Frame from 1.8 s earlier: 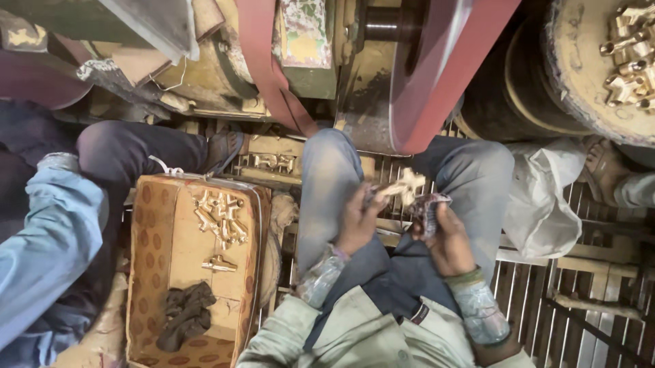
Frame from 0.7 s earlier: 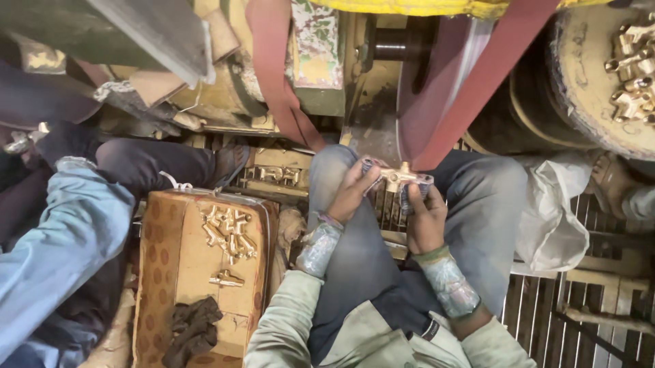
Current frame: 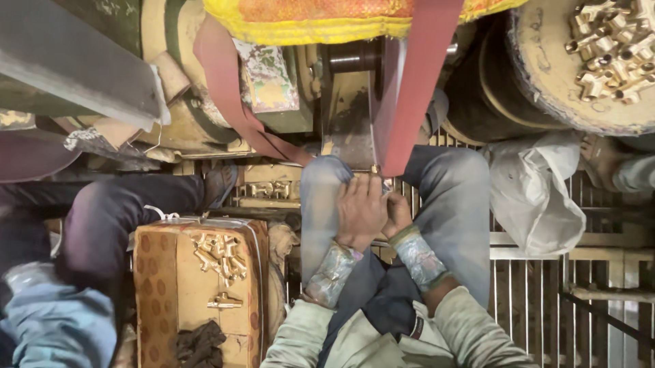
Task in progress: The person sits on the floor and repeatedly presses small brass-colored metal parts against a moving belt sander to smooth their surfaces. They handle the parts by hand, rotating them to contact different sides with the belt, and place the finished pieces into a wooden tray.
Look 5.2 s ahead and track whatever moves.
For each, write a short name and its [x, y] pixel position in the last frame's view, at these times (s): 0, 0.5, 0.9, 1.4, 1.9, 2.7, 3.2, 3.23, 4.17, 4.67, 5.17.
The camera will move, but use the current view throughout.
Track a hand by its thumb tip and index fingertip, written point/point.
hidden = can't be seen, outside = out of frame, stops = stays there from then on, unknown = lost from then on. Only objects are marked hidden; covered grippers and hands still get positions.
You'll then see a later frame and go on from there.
brass cross-shaped fitting: [381, 179] [375, 207] [372, 181] [380, 211] [382, 220] [359, 209] [352, 206] [352, 205] [351, 202] [351, 215] [372, 212]
rolled dark cloth grip: [389, 190] [400, 209] [392, 192] [399, 216] [411, 227] [379, 221] [381, 215] [381, 215] [399, 209] [450, 218] [405, 224]
small purplish cloth grip: [349, 194] [344, 211] [345, 181] [357, 208] [357, 219] [336, 206] [330, 207] [330, 207] [320, 204] [329, 212] [344, 212]
left hand: [387, 194]/[377, 177] [355, 219]/[354, 198] [352, 178]/[355, 180] [359, 199]/[363, 204] [359, 214]/[368, 211] [345, 202]/[350, 202] [333, 193]/[341, 198] [332, 194]/[340, 198] [325, 193]/[329, 198] [335, 205]/[339, 208] [347, 208]/[351, 201]
right hand: [384, 189]/[373, 186] [396, 214]/[390, 197] [387, 186]/[379, 181] [391, 230]/[401, 202] [396, 234]/[403, 212] [374, 220]/[374, 205] [371, 216]/[372, 201] [371, 215]/[372, 201] [397, 206]/[395, 195] [426, 226]/[444, 203] [387, 241]/[407, 203]

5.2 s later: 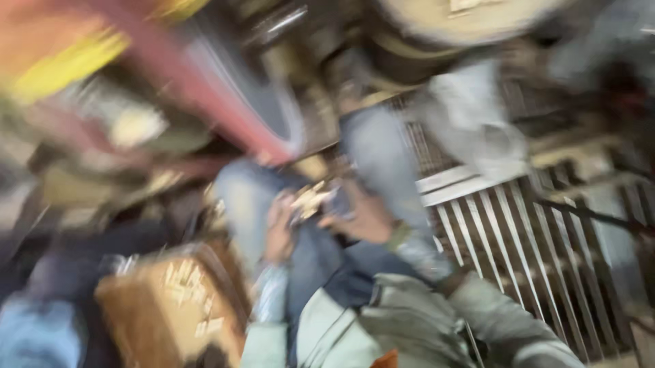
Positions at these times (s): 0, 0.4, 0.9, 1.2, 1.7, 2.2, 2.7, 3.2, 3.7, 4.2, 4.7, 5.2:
brass cross-shaped fitting: [311, 199] [324, 208] [327, 209] [326, 219] [324, 226] [324, 227] [323, 224] [298, 233] [289, 235] [296, 223] [297, 221] [297, 216]
rolled dark cloth grip: [339, 202] [349, 199] [351, 213] [345, 237] [345, 243] [347, 239] [351, 228] [340, 235] [343, 230] [343, 245] [311, 270] [309, 258]
small purplish cloth grip: [291, 208] [300, 212] [308, 212] [314, 212] [307, 214] [297, 220] [291, 222] [282, 220] [269, 221] [274, 224] [273, 222] [269, 216]
left hand: [290, 203]/[295, 194] [304, 208]/[308, 202] [306, 201]/[314, 197] [308, 206]/[319, 194] [305, 208]/[317, 202] [301, 218]/[312, 213] [294, 218]/[305, 211] [274, 212]/[290, 212] [264, 214]/[280, 216] [268, 210]/[284, 210] [273, 212]/[286, 210] [273, 210]/[283, 203]
right hand: [323, 225]/[337, 181] [345, 207]/[341, 191] [341, 221]/[344, 204] [331, 239]/[337, 222] [330, 244]/[336, 224] [335, 239]/[339, 222] [337, 229]/[340, 209] [336, 247]/[334, 225] [340, 241]/[339, 221] [330, 259]/[334, 235] [305, 273]/[290, 233] [300, 267]/[290, 231]

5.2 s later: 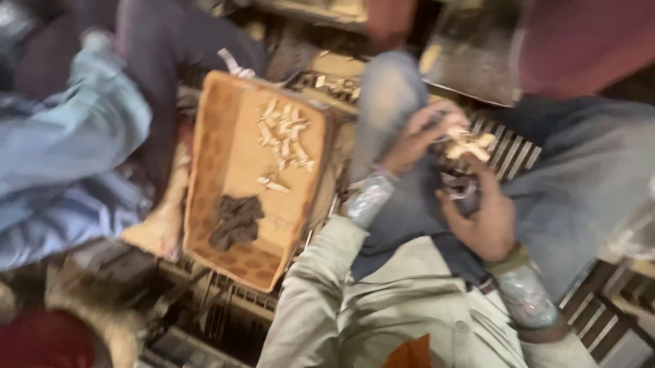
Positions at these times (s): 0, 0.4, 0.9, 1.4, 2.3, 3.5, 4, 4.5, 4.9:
brass cross-shaped fitting: [469, 144] [478, 134] [483, 123] [470, 149] [638, 174] [604, 184] [618, 187] [617, 183] [624, 189]
rolled dark cloth grip: [462, 191] [461, 190] [464, 190] [538, 183] [629, 241] [584, 209] [485, 193] [493, 198] [512, 209]
small purplish cloth grip: [438, 125] [450, 111] [454, 103] [447, 127] [631, 144] [606, 153] [612, 154] [603, 156] [608, 162]
left hand: [453, 121]/[460, 122] [462, 108]/[473, 112] [467, 94]/[477, 109] [458, 119]/[467, 125] outside/[648, 151] [634, 152]/[617, 163] [639, 153]/[626, 165] [628, 150]/[623, 162] [635, 152]/[632, 168]
right hand: [439, 192]/[468, 152] [439, 197]/[453, 170] [443, 210]/[454, 178] [506, 191]/[531, 172] [589, 234]/[645, 206] [559, 202]/[597, 192] [470, 196]/[496, 185] [477, 194]/[504, 188] [494, 203]/[519, 198]

